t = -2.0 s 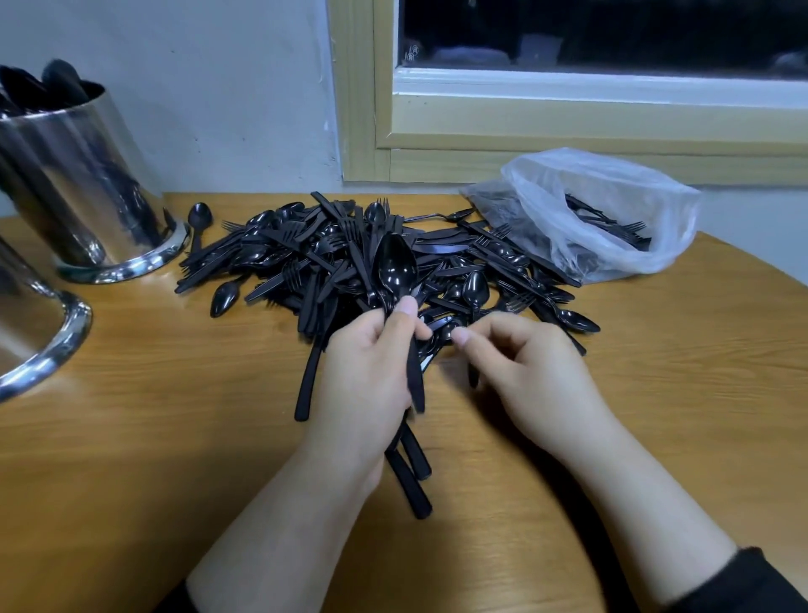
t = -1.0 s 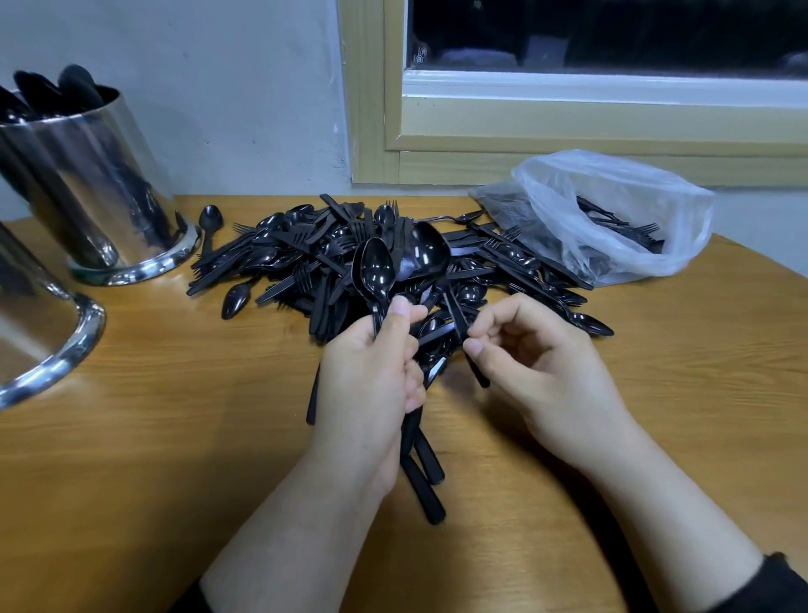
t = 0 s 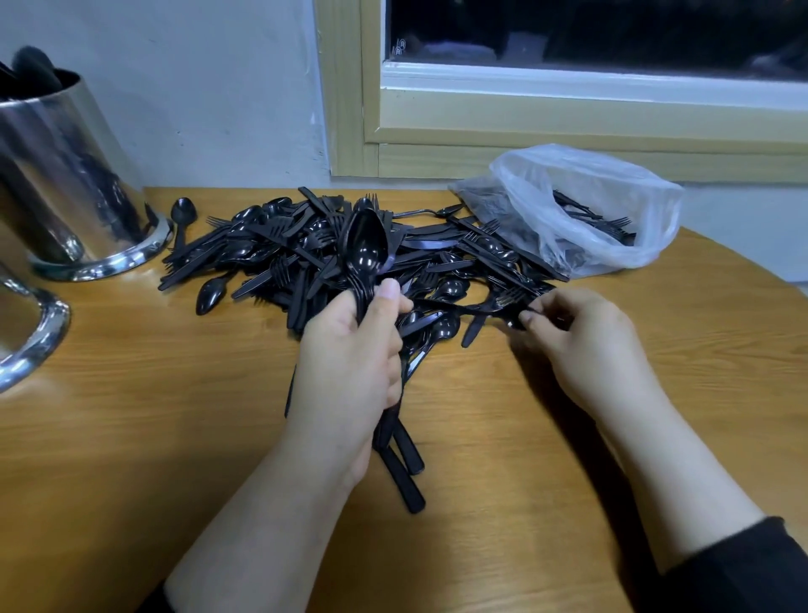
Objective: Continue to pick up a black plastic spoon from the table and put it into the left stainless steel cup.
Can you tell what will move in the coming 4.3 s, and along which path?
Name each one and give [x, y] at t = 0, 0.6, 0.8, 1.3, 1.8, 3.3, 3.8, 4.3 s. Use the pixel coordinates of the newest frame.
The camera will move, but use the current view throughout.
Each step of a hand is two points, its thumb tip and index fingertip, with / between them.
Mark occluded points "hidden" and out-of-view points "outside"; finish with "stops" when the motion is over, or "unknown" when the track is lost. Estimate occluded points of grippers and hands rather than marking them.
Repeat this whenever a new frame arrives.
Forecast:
bunch of black plastic spoons: [364, 284] [375, 289] [287, 258] [273, 261] [373, 308] [214, 282] [218, 272] [198, 270]
bunch of black plastic forks: hidden hidden hidden hidden hidden [265, 260] [257, 251] [237, 246]
black plastic spoon: [530, 316] [402, 272] [312, 243] hidden hidden hidden hidden hidden
left hand: [387, 285]/[407, 312] [413, 289]/[415, 320] [321, 258]/[315, 309] [307, 257]/[323, 287] [405, 321]/[398, 357] [254, 266]/[282, 285] [249, 259]/[279, 276] [233, 258]/[264, 268]
right hand: [525, 316]/[531, 319] [459, 251]/[451, 229] [460, 324]/[435, 301] [462, 321]/[445, 320] [426, 284]/[417, 269] [336, 296]/[343, 266] [326, 273]/[326, 264] [333, 304]/[321, 279]

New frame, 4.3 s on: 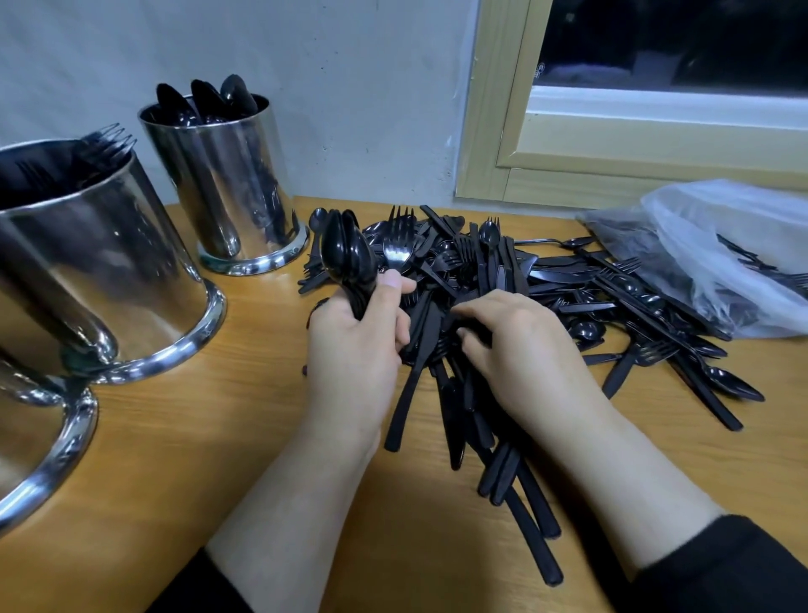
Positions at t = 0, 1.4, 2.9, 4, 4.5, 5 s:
bunch of black plastic spoons: [355, 284] [368, 293] [323, 312] [314, 308] stops
bunch of black plastic forks: [393, 265] [402, 280] hidden hidden hidden hidden
black plastic knife: [414, 377] [414, 377] [414, 377] [414, 377] [364, 380] [331, 368]
black plastic fork: hidden hidden hidden [373, 356] [373, 356] [411, 311]
left hand: [387, 277]/[413, 290] [416, 308]/[414, 324] [342, 311]/[345, 350] [335, 302]/[348, 329] [343, 307]/[350, 348] [342, 302]/[362, 311]
right hand: [463, 331]/[452, 304] [504, 269]/[503, 268] [432, 364]/[439, 352] [428, 375]/[440, 356] [414, 406]/[407, 390] [478, 287]/[476, 317]

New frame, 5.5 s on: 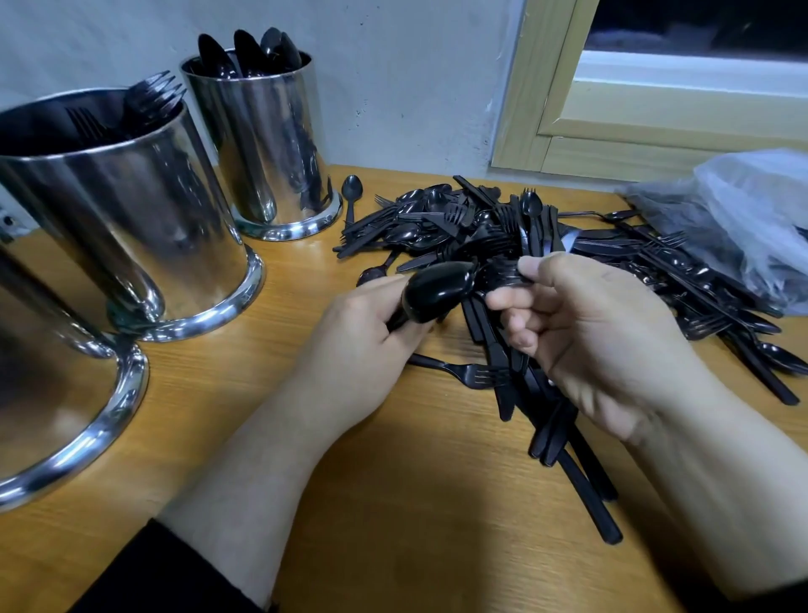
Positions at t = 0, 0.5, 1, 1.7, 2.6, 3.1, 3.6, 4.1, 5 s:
bunch of black plastic spoons: [417, 306] [378, 266] [396, 284] [419, 298] [503, 257] [496, 253] [525, 261] [511, 252] [500, 252]
bunch of black plastic forks: hidden [400, 262] hidden hidden [535, 246] [530, 245] [564, 233] [544, 249] [535, 249]
black plastic fork: [437, 365] [434, 362] [441, 356] [485, 283] hidden hidden hidden hidden hidden
black plastic fork: hidden hidden hidden hidden hidden [568, 358] [636, 271] [554, 244] hidden
black plastic spoon: hidden hidden hidden hidden [612, 389] [612, 389] [612, 389] [612, 389] [634, 357]
left hand: [434, 302]/[431, 325] [410, 282]/[413, 298] [418, 294]/[428, 311] [458, 327]/[439, 352] [541, 266]/[530, 304] [540, 262]/[526, 307] [567, 262]/[583, 267] [558, 271]/[551, 284] [566, 264]/[550, 294]
right hand: [521, 267]/[522, 272] [465, 386]/[456, 348] [470, 370]/[456, 332] [494, 282]/[518, 267] [575, 307]/[553, 275] [576, 308]/[570, 303] [722, 214]/[737, 242] [633, 278]/[619, 275] [636, 304]/[641, 310]

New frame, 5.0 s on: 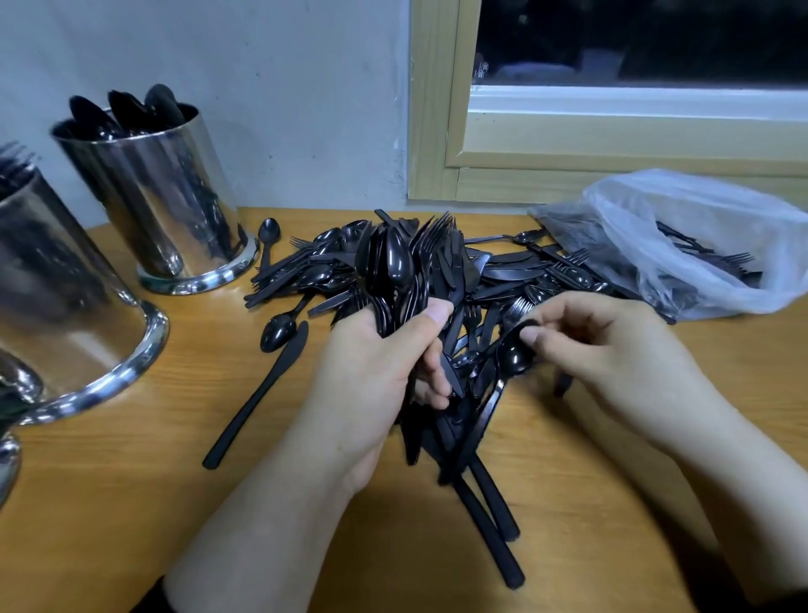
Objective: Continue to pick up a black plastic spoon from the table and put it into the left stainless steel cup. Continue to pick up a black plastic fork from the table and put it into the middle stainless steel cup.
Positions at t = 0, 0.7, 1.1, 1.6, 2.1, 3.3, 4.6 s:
bunch of black plastic spoons: [385, 297] [452, 345] [454, 336] [430, 326] [240, 275] outside outside
bunch of black plastic forks: [418, 291] [465, 331] [496, 358] [481, 358] [436, 306] hidden outside
black plastic spoon: [490, 402] [504, 352] [480, 325] hidden hidden hidden hidden
left hand: [442, 306]/[443, 331] [528, 346]/[521, 380] [499, 382]/[545, 397] [465, 352]/[486, 378] [239, 269]/[299, 291] outside outside
right hand: [522, 334]/[526, 340] [539, 292]/[531, 290] [532, 305]/[523, 277] [511, 311]/[497, 318] [479, 226]/[464, 239] unknown

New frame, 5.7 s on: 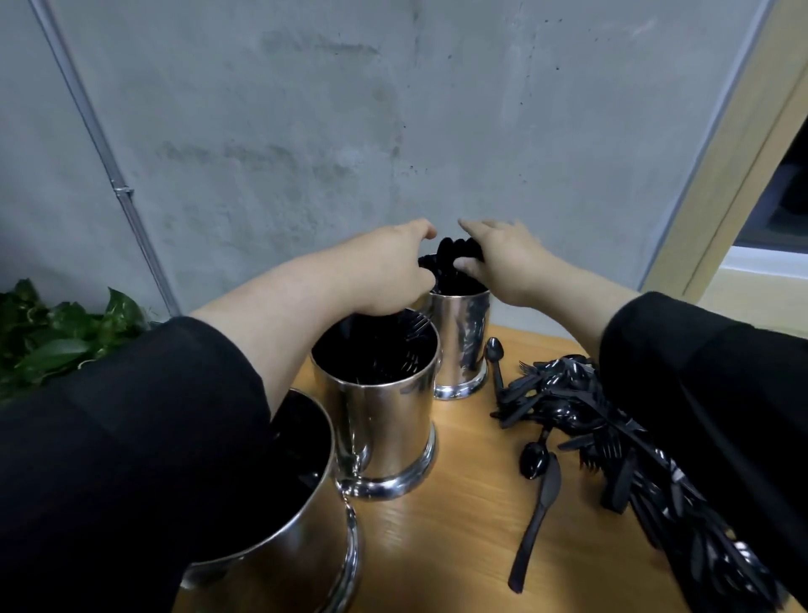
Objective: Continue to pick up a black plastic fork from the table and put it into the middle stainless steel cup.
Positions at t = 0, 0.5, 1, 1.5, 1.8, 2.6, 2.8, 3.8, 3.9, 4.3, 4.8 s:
small bunch of black plastic forks: hidden hidden hidden hidden hidden [807, 575] outside [720, 475] [704, 467] [729, 486] [672, 471]
black plastic spoon: hidden hidden hidden hidden hidden hidden hidden outside outside outside [711, 479]
left hand: [425, 267]/[436, 225] [595, 407]/[589, 369] outside/[659, 542] outside/[759, 517] [779, 564]/[733, 522] outside/[784, 559] outside [721, 477]/[737, 495] [705, 473]/[723, 485] [770, 494]/[785, 527] [703, 474]/[728, 501]
right hand: [460, 259]/[467, 228] [717, 518]/[696, 490] outside outside outside/[797, 509] outside outside outside outside outside [793, 596]/[750, 547]

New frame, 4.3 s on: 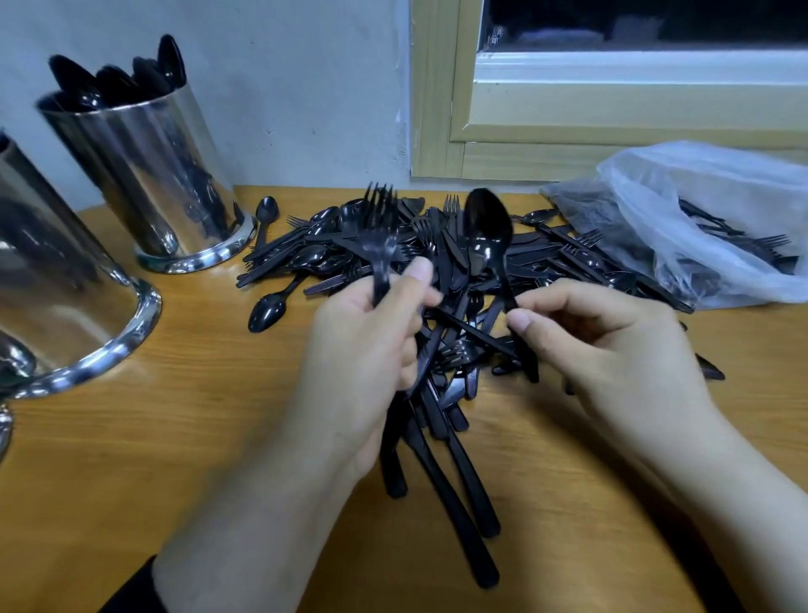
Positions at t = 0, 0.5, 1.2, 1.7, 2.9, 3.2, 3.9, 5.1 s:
small bunch of black plastic forks: [380, 272] [323, 271] [328, 288] [410, 314] [298, 294] [289, 284] [378, 331] [284, 283]
black plastic spoon: [504, 281] [368, 269] [371, 287] hidden [337, 278] [327, 262] hidden [340, 276]
black plastic fork: hidden hidden [416, 337] [432, 328] [308, 280] hidden hidden hidden
black plastic fork: hidden hidden hidden hidden [423, 358] [398, 336] [409, 334] hidden
left hand: [421, 270]/[437, 303] [357, 266]/[388, 291] [354, 291]/[369, 328] [416, 313]/[456, 354] [328, 291]/[336, 319] [315, 282]/[327, 319] [423, 352]/[419, 378] [315, 278]/[329, 311]
right hand: [513, 321]/[511, 322] [479, 375]/[457, 342] [454, 277]/[461, 334] [458, 286]/[455, 316] [442, 317]/[426, 312] [477, 289]/[471, 278] [437, 303]/[440, 298] [473, 288]/[460, 278]

